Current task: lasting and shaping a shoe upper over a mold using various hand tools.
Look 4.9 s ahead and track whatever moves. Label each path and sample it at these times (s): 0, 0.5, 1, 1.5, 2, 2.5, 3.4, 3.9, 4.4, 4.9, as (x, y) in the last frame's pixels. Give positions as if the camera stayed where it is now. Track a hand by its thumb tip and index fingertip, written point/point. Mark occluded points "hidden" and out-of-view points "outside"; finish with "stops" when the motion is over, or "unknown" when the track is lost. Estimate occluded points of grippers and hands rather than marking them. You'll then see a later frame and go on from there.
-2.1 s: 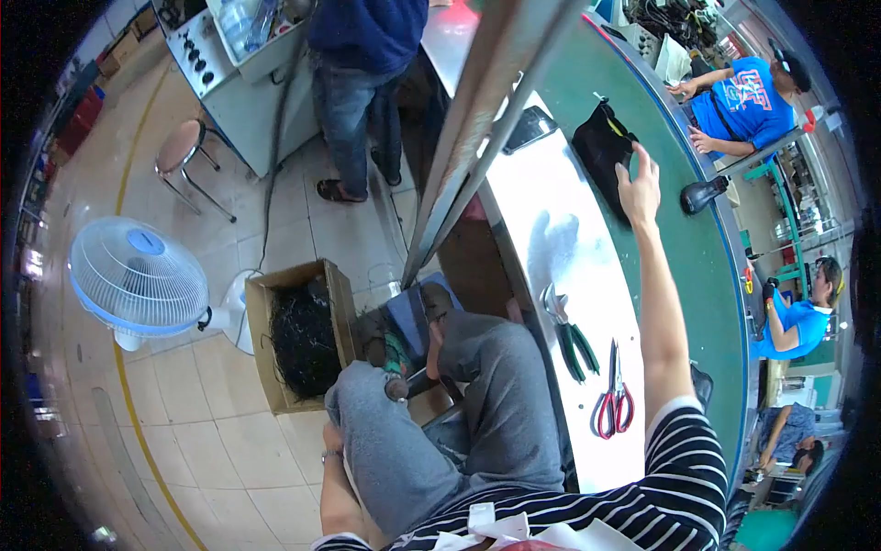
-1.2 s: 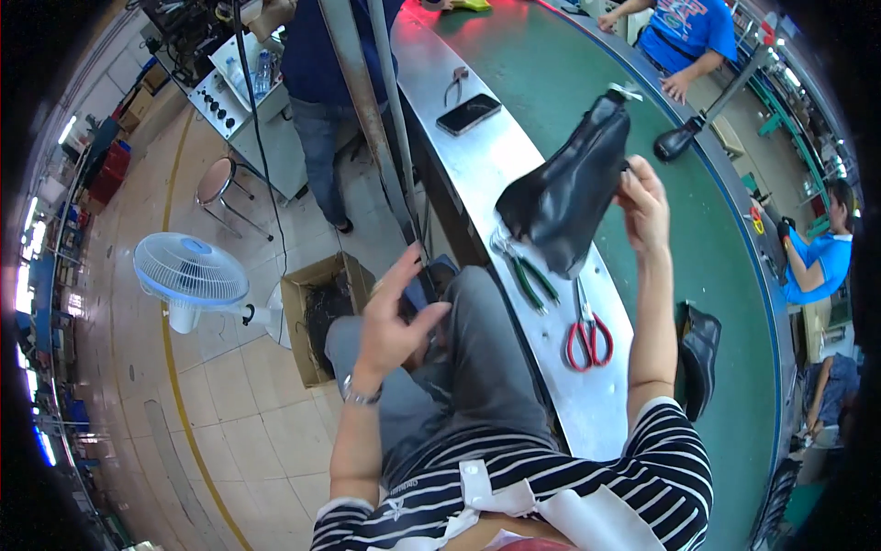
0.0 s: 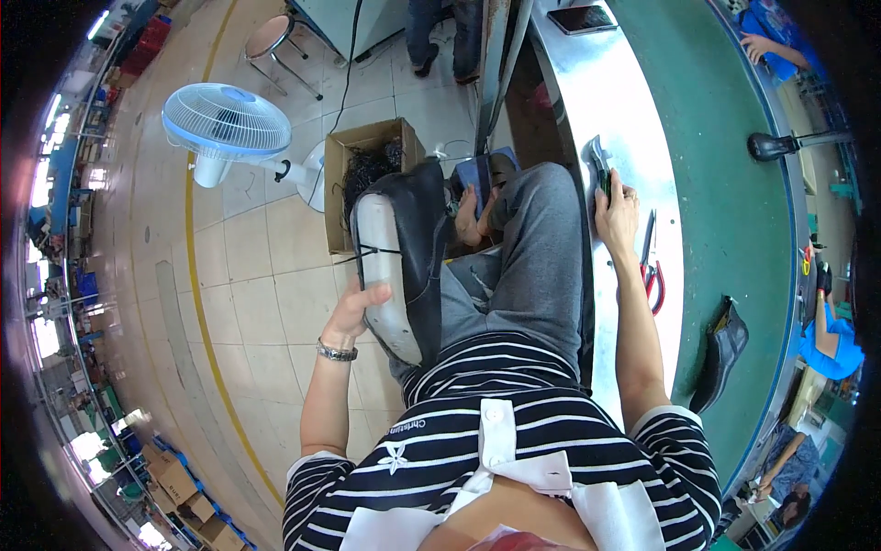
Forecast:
black leather ankle boot on a last: (402, 262) (450, 255) (452, 248) (450, 246) (453, 245) (452, 240) (453, 244) (447, 249) (444, 247) (395, 217)
green-handled lasting pliers: (602, 172) (531, 192) (472, 195) (474, 196) (473, 195) (457, 171) (427, 129) (596, 164) (607, 191) (607, 191)
red-handled scissors: (651, 271) (651, 271) (651, 271) (651, 271) (651, 271) (651, 271) (651, 271) (651, 271) (642, 276) (515, 279)
left hand: (383, 290)/(387, 263) (445, 241)/(442, 228) (432, 174)/(440, 157) (430, 174)/(440, 158) (436, 167)/(448, 160) (435, 171)/(444, 152) (434, 183)/(439, 154) (429, 183)/(435, 151) (420, 184)/(425, 151) (374, 470)/(408, 472)
right hand: (601, 191)/(616, 173) (539, 203)/(529, 181) (476, 202)/(480, 179) (482, 222)/(479, 176) (493, 231)/(480, 182) (483, 207)/(459, 150) (451, 172)/(435, 89) (583, 183)/(611, 150) (634, 298)/(654, 289) (543, 330)/(512, 303)

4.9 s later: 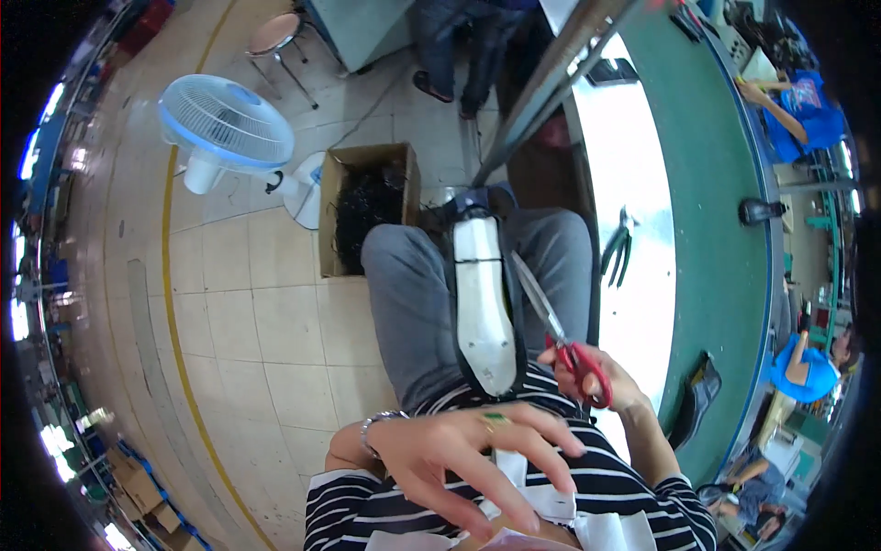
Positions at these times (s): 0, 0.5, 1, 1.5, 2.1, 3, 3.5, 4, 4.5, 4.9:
black leather ankle boot on a last: (486, 296) (486, 296) (481, 296) (481, 307) hidden hidden (491, 301) (515, 290) (547, 209) (555, 215)
green-handled lasting pliers: (619, 245) (619, 245) (619, 245) (619, 245) (619, 245) (619, 245) (619, 245) (619, 245) (613, 230) (633, 270)
red-handled scissors: (562, 342) (522, 294) (528, 345) (589, 309) (683, 387) (715, 381) (636, 350) stops
left hand: (487, 533)/(523, 529) (440, 477)/(479, 485) (481, 298)/(444, 262) (456, 254)/(459, 237) (595, 303)/(589, 296) (532, 256)/(525, 237) (427, 249)/(428, 253) (320, 189)/(315, 177) (538, 194)/(519, 159) (569, 187)/(556, 174)
right hand: (587, 389)/(544, 356) (588, 345)/(532, 364) (535, 344)/(517, 381) (588, 326)/(603, 332) (683, 410)/(681, 391) (761, 438)/(764, 423) (598, 309)/(602, 294) (549, 337)/(563, 292) (595, 240)/(628, 226) (633, 272)/(627, 265)

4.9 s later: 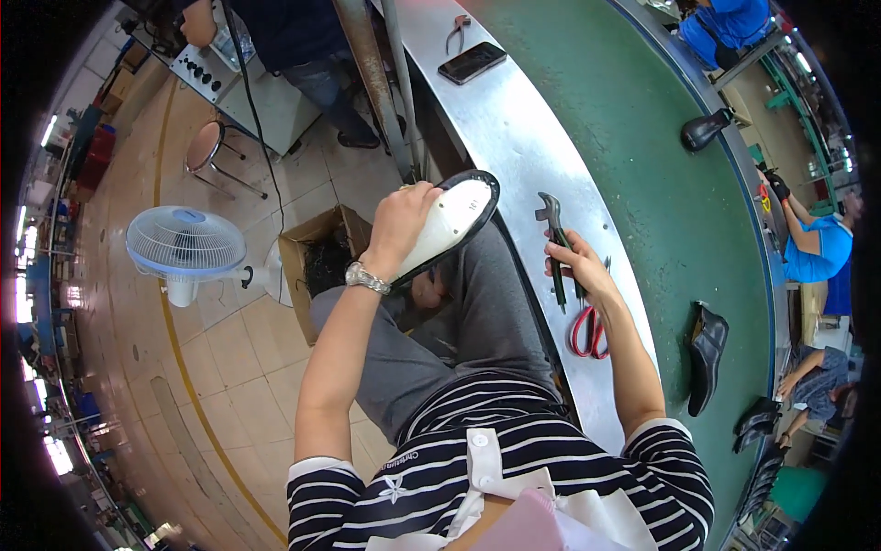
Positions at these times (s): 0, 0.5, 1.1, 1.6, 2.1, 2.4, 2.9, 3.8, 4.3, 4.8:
black leather ankle boot on a last: (443, 227) (436, 240) (438, 249) (427, 247) (425, 248) (424, 249) (428, 241) (424, 242) (418, 242) (416, 244)
green-handled lasting pliers: (557, 241) (502, 234) (492, 241) (491, 202) (493, 202) (489, 203) (461, 221) (448, 228) (434, 234) (422, 231)
left hand: (442, 197)/(432, 190) (457, 269)/(422, 192) (457, 271)/(440, 220) (456, 266)/(439, 221) unknown
right hand: (552, 244)/(547, 240) (487, 243)/(468, 209) (503, 265)/(489, 224) (486, 226)/(482, 182) (489, 214)/(484, 170) (485, 222)/(481, 177) (464, 239)/(453, 195) (464, 251)/(441, 202) (447, 257)/(426, 204) (431, 261)/(409, 210)

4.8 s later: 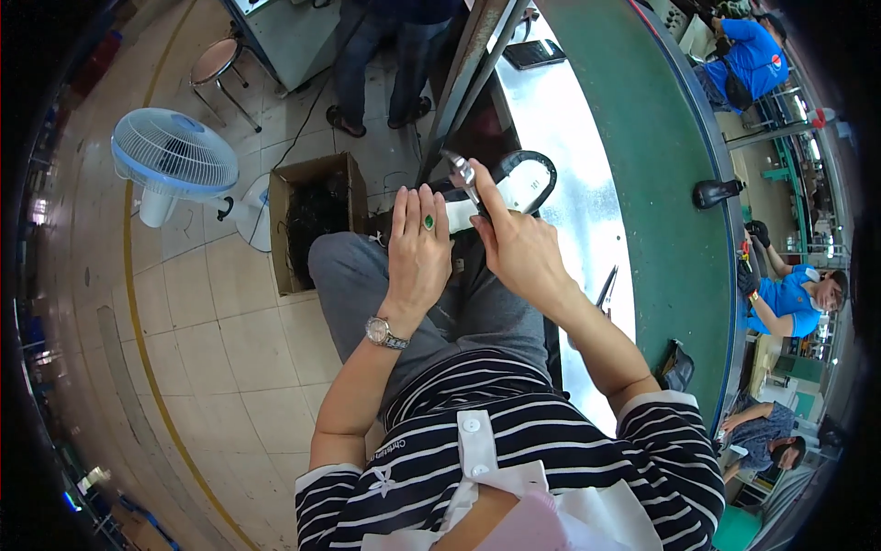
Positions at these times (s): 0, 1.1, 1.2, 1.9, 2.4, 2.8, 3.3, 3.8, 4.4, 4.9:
black leather ankle boot on a last: (468, 204) (466, 246) (464, 256) (421, 286) (430, 289) (433, 284) (429, 294) stops
green-handled lasting pliers: (475, 193) (512, 205) (511, 221) (425, 306) (445, 320) (458, 317) (403, 228) (421, 244) (414, 273) (432, 285)
left hand: (441, 236)/(436, 196) (439, 281)/(391, 217) (440, 294)/(376, 230) (405, 318)/(394, 300) (389, 286)/(406, 261) (422, 277)/(413, 245) (417, 279)/(407, 244) (414, 276)/(403, 241) (424, 293)/(410, 251) (429, 314)/(405, 258)
right hand: (482, 225)/(477, 167) (520, 224)/(511, 186) (522, 244)/(511, 205) (473, 323)/(418, 293) (477, 335)/(427, 303) (477, 344)/(445, 299) (433, 240)/(376, 203) (459, 255)/(410, 225) (452, 282)/(397, 254) (463, 303)/(421, 268)

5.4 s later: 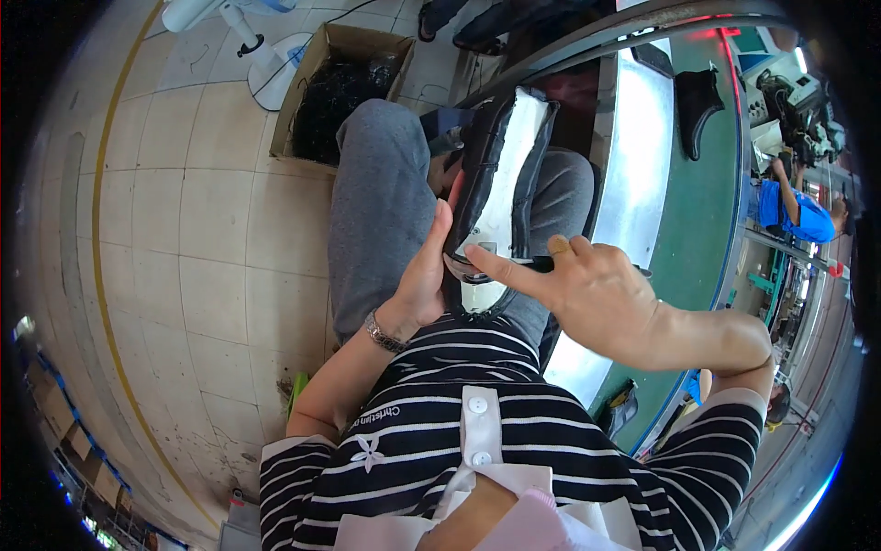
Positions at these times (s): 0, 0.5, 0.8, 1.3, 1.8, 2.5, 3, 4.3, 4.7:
black leather ankle boot on a last: (498, 200) (501, 210) (496, 218) (496, 218) (491, 214) (499, 205) (512, 210) (546, 178) (523, 216)
green-handled lasting pliers: (507, 267) (520, 274) (489, 231) (486, 205) (504, 257) (463, 267) (450, 367) (610, 219) (608, 228)
left hand: (432, 203)/(491, 213) (483, 228)/(464, 177) (486, 241)/(461, 174) (483, 244)/(461, 175) (425, 236)/(453, 200) (465, 264)/(449, 218) (488, 318)/(447, 198) (491, 269)/(475, 150) (472, 295)/(463, 175)
right hand: (561, 284)/(474, 256) (561, 298)/(505, 257) (530, 249)/(484, 198) (516, 245)/(489, 176) (558, 277)/(498, 247) (521, 279)/(446, 249) (492, 357)/(431, 363) (597, 232)/(622, 212) (592, 241)/(614, 219)

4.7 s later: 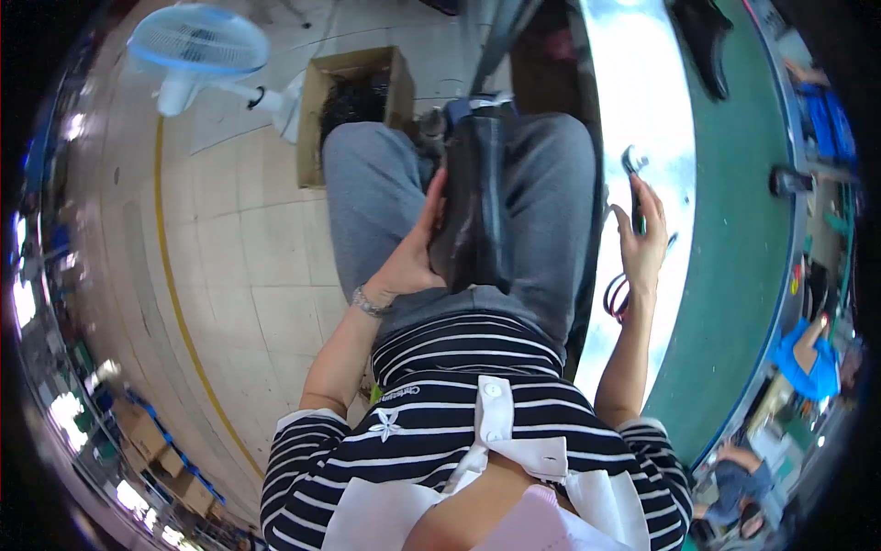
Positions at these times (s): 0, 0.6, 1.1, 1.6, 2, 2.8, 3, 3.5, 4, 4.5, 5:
black leather ankle boot on a last: (472, 200) (439, 165) (310, 248) (367, 202) (699, 199) (739, 255) stops
green-handled lasting pliers: (636, 190) (647, 211) (647, 211) (647, 211) (647, 211) (647, 211) (647, 211) (647, 211) (645, 206) (643, 201) (642, 196)
black leather ankle boot on a last: (703, 41) (703, 41) (703, 41) (703, 41) (703, 41) (703, 41) (703, 41) (755, 61) (728, 253) (481, 191) (432, 173)
left hand: (468, 289)/(438, 169) (453, 252)/(414, 169) (300, 323)/(323, 206) (326, 297)/(363, 193) (512, 198)/(478, 98) (457, 134)/(453, 100) (462, 129)/(457, 98) (458, 142)/(454, 111) (605, 290)/(671, 149) (478, 284)/(456, 169) (447, 264)/(401, 153)
right hand: (616, 209)/(638, 178) (497, 297)/(528, 231) (427, 331)/(412, 246) (484, 256)/(454, 228) (670, 279)/(660, 253) (730, 123)/(739, 116) (733, 55)/(744, 52) (763, 83)/(766, 86) (754, 186)/(753, 160) (612, 166)/(618, 146) (639, 205)/(653, 188)

